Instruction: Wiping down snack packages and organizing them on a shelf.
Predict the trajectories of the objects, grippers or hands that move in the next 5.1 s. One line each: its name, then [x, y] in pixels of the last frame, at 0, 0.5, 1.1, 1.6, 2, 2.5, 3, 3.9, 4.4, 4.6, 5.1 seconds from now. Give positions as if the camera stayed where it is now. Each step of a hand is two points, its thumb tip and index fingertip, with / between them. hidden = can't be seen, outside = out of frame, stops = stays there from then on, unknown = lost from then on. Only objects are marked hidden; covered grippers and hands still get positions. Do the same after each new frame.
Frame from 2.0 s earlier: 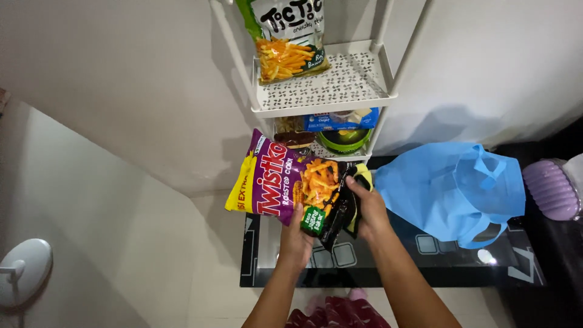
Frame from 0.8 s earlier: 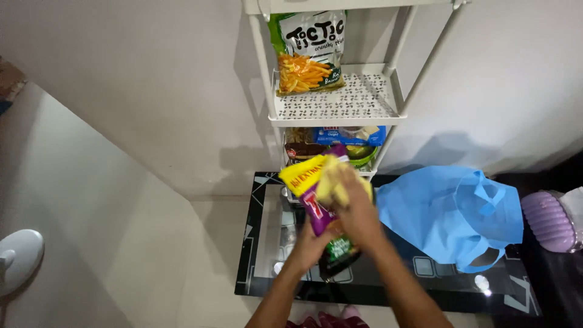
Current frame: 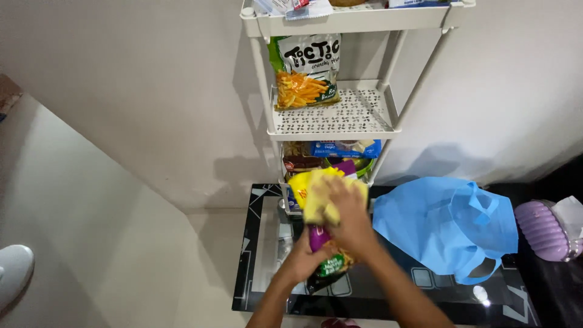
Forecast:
purple Twistko snack bag: [323, 232] [320, 187] [327, 230] [333, 226] [320, 225] [319, 242] [309, 228] [326, 210] [327, 206] [322, 201] [328, 132]
yellow and black cloth: [328, 196] [321, 212] [342, 185] [369, 176] [355, 180] [325, 201] [365, 189] [349, 185] [368, 188] [361, 191] [400, 150]
left hand: [335, 251]/[326, 225] [326, 250]/[325, 237] [333, 255]/[323, 228] [302, 207]/[293, 184] [302, 196]/[311, 197] [301, 196]/[311, 200] [282, 188]/[292, 200] [300, 201]/[316, 196] [287, 186]/[303, 183] [275, 166]/[297, 163] [326, 155]/[301, 136]
right hand: [322, 217]/[322, 185] [311, 233]/[309, 202] [335, 199]/[351, 173] [362, 180]/[360, 176] [356, 192]/[367, 170] [331, 213]/[327, 200] [360, 203]/[360, 195] [347, 175]/[361, 160] [364, 175]/[361, 179] [350, 176]/[349, 175] [407, 129]/[397, 134]

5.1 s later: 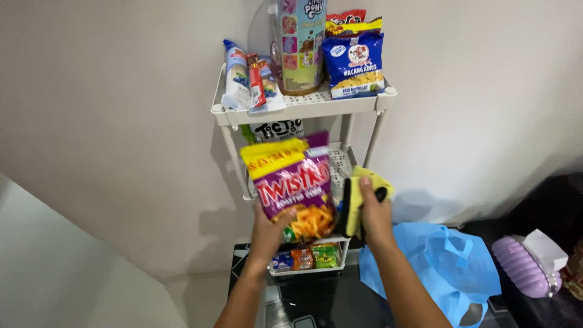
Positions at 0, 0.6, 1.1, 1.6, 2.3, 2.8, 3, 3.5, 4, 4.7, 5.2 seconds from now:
purple Twistko snack bag: [293, 189] [324, 141] [324, 143] [324, 143] [324, 135] [325, 137] [322, 136] [319, 131] stops
green TicTic snack bag: [276, 130] [276, 130] [270, 140] [270, 143] [277, 147] [281, 164] [285, 179] [277, 210] [279, 218] [296, 229] [336, 245]
yellow and black cloth: [363, 199] [399, 167] [368, 149] [335, 184] [319, 159] [320, 160] [317, 162] [312, 162] [310, 167] [312, 263] [337, 273]
left hand: [294, 210]/[271, 192] [320, 146]/[297, 137] [277, 142]/[235, 140] [284, 154]/[257, 149] [293, 170]/[253, 156] [288, 191]/[256, 178] [282, 208]/[261, 192] [273, 238]/[262, 226] [278, 246]/[262, 230] [291, 257]/[286, 236] [325, 274]/[320, 249]
right hand: [365, 180]/[359, 184] [397, 150]/[394, 154] [358, 136]/[356, 140] [321, 191]/[313, 167] [309, 167]/[316, 131] [324, 170]/[321, 151] [318, 170]/[315, 150] [317, 158]/[298, 137] [315, 167]/[299, 145] [287, 286]/[287, 244] [315, 287]/[331, 239]

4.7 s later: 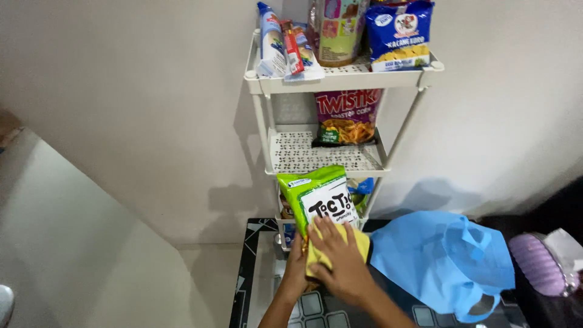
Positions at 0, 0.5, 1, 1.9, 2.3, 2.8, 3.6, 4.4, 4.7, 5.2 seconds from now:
green TicTic snack bag: [321, 211] [360, 230] [382, 234] [411, 270] [386, 266] [377, 262] [366, 248] [389, 241] [369, 237] [357, 238]
yellow and black cloth: [335, 248] [362, 259] [389, 254] [418, 217] [404, 229] [398, 225] [408, 222] [454, 202] [386, 202] [374, 219]
left hand: [312, 239]/[307, 218] [347, 259]/[342, 234] [370, 274]/[369, 259] [399, 293]/[387, 261] [368, 250]/[357, 226] [354, 226]/[361, 226] [331, 213]/[335, 213] [376, 262]/[365, 247] [371, 254]/[362, 237] [349, 247]/[356, 250]
right hand: [308, 268]/[311, 227] [337, 272]/[358, 225] [376, 266]/[394, 230] [410, 220]/[409, 214] [393, 229]/[393, 227] [385, 235]/[388, 224] [396, 216]/[391, 218] [460, 182]/[456, 184] [377, 228]/[386, 199] [363, 247]/[364, 214]

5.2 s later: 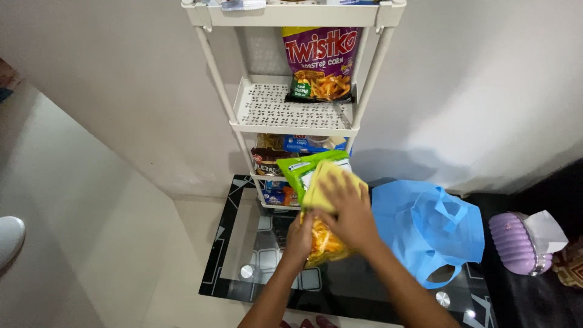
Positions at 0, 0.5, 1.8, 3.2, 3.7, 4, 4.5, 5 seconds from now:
green TicTic snack bag: [319, 205] [313, 188] [321, 187] [289, 184] [300, 191] [295, 180] [330, 194] [297, 193]
yellow and black cloth: [330, 186] [322, 210] [355, 195] [320, 180] [320, 167] [312, 194] [370, 217] [374, 176]
left hand: [309, 212]/[319, 217] [311, 222]/[312, 213] [325, 210]/[302, 181] [278, 189]/[293, 188] [285, 197]/[296, 190] [306, 192]/[277, 175] [304, 198]/[270, 171] [289, 197]/[284, 188]
right hand: [315, 212]/[321, 180] [302, 236]/[308, 200] [335, 207]/[340, 195] [319, 205]/[325, 180] [321, 179]/[318, 157] [303, 209]/[323, 168] [350, 184]/[346, 177] [393, 155]/[388, 149]

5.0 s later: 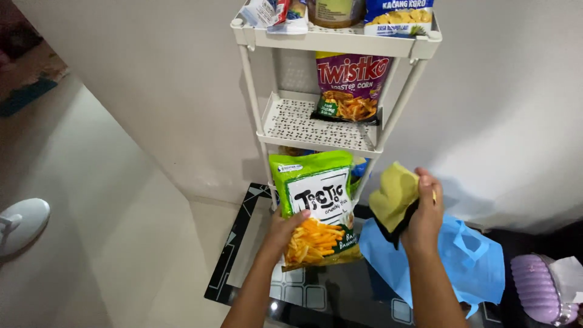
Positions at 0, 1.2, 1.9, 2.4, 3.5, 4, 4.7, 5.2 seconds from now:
purple Twistko snack bag: [351, 87] [351, 87] [341, 88] [298, 90] [276, 86] [276, 86] [292, 96] [291, 96]
green TicTic snack bag: [315, 210] [275, 179] [250, 189] [247, 192] [321, 124] [342, 110] [352, 99] [346, 105]
yellow and black cloth: [396, 200] [299, 165] [342, 118] [310, 115] [367, 185] [323, 173] [322, 145] [333, 150]
left hand: [307, 213]/[302, 202] [274, 186]/[281, 184] [240, 194]/[246, 192] [238, 197]/[242, 195] [308, 111]/[307, 105] [332, 101]/[321, 96] [281, 97]/[278, 102] [281, 99]/[282, 101]
right hand: [419, 181]/[412, 175] [299, 180]/[304, 156] [352, 94]/[378, 85] [313, 93]/[326, 87] [377, 162]/[380, 155] [332, 155]/[339, 139] [324, 115]/[322, 89] [321, 129]/[317, 117]

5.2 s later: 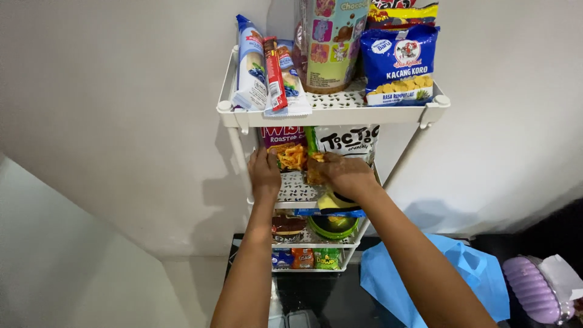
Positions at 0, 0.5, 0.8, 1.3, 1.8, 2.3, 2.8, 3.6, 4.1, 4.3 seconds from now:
yellow and black cloth: [337, 198] [338, 197] [337, 203] [327, 248] [321, 231] [299, 302] [312, 282] [339, 312] [363, 310] [361, 296]
small clear plastic cup: hidden hidden hidden hidden hidden [299, 256] [301, 280] [327, 284] [341, 287] [346, 297]
left hand: [272, 150]/[272, 150] [327, 165]/[315, 138] [324, 163]/[309, 135] [309, 245]/[302, 224] [289, 267]/[286, 256] [272, 252]/[297, 251] [284, 267]/[309, 265] [306, 267]/[327, 266] [318, 269]/[338, 270] [338, 282]/[348, 274]
right hand: [322, 177]/[314, 165] [334, 172]/[357, 130] [344, 181]/[366, 145] [334, 230]/[338, 226] [331, 216]/[335, 217] [307, 280]/[311, 272] [325, 284]/[328, 267] outside/[343, 305] [372, 325]/[368, 304] [366, 313]/[366, 293]

